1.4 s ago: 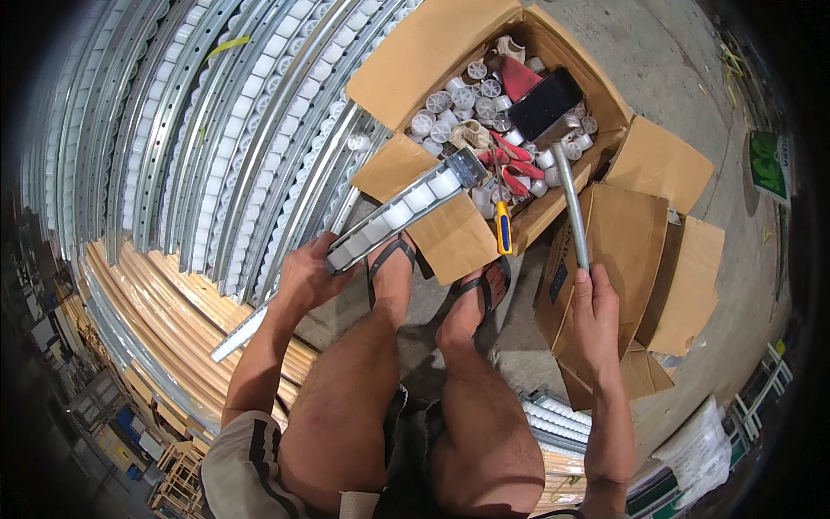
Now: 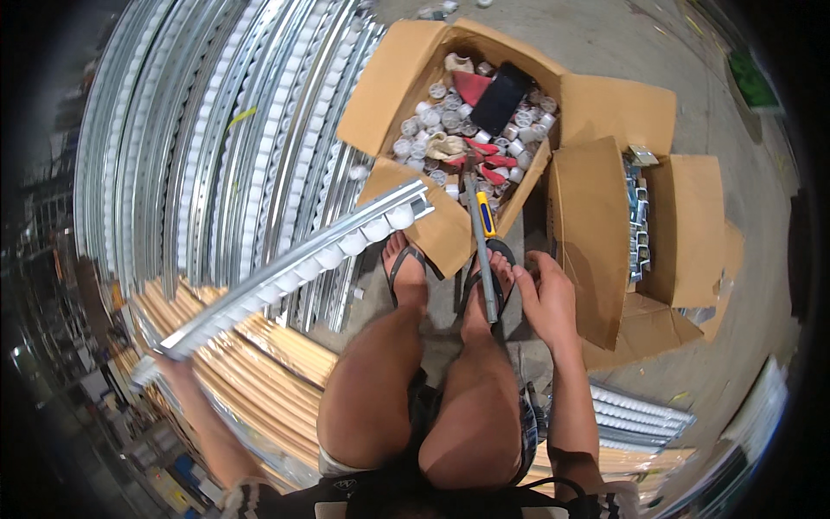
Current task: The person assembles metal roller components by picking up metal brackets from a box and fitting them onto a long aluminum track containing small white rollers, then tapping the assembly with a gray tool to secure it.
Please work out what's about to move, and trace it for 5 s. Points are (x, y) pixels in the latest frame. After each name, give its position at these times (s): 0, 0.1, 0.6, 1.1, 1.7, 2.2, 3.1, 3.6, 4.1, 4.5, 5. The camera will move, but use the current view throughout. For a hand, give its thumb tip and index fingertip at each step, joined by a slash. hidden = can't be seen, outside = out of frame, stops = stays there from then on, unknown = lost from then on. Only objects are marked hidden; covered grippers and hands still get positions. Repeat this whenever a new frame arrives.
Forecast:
aluminum track with white rollers: (296, 269) (315, 270) (356, 256) (359, 251) (379, 235) (348, 290) (356, 249) (363, 237) (360, 229) (361, 232) (363, 236)
metal bracket: hidden hidden hidden hidden (644, 214) hidden hidden (633, 356) (677, 306) (681, 321) (681, 314)
left hand: (140, 350)/(158, 338) (190, 351)/(207, 342) (272, 329)/(294, 333) (282, 329)/(292, 346) (371, 247)/(354, 233) (407, 249)/(378, 235) (390, 241)/(374, 229) (386, 240)/(365, 226) (379, 238)/(360, 220) (380, 239)/(363, 221) (382, 243)/(369, 226)
right hand: (516, 269)/(526, 255) (520, 275)/(531, 258) (682, 242)/(681, 242) (625, 209)/(636, 214) (658, 217)/(651, 210) (661, 243)/(658, 237) (639, 256)/(640, 247) (634, 352)/(637, 356) (673, 306)/(678, 310) (679, 330)/(691, 324) (678, 319)/(686, 320)

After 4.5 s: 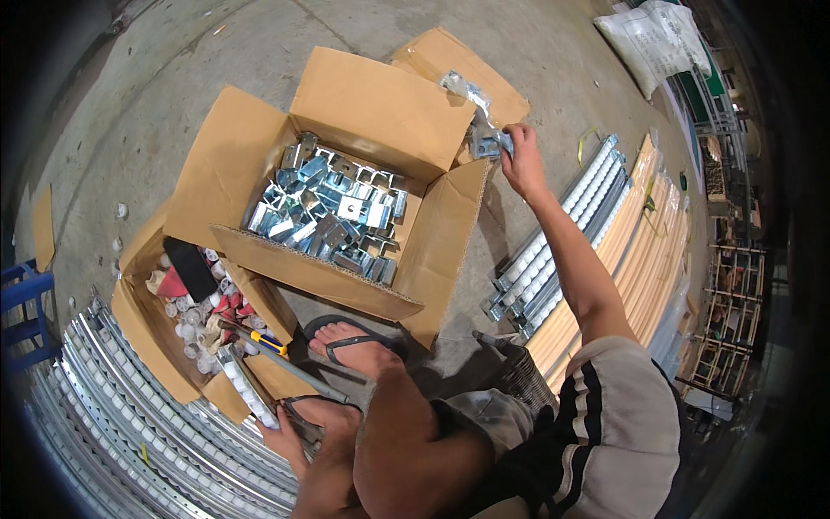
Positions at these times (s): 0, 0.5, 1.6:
metal bracket: (493, 144) (489, 139) (619, 150)
right hand: (503, 150)/(503, 133) (492, 144)/(499, 133) (638, 156)/(628, 138)

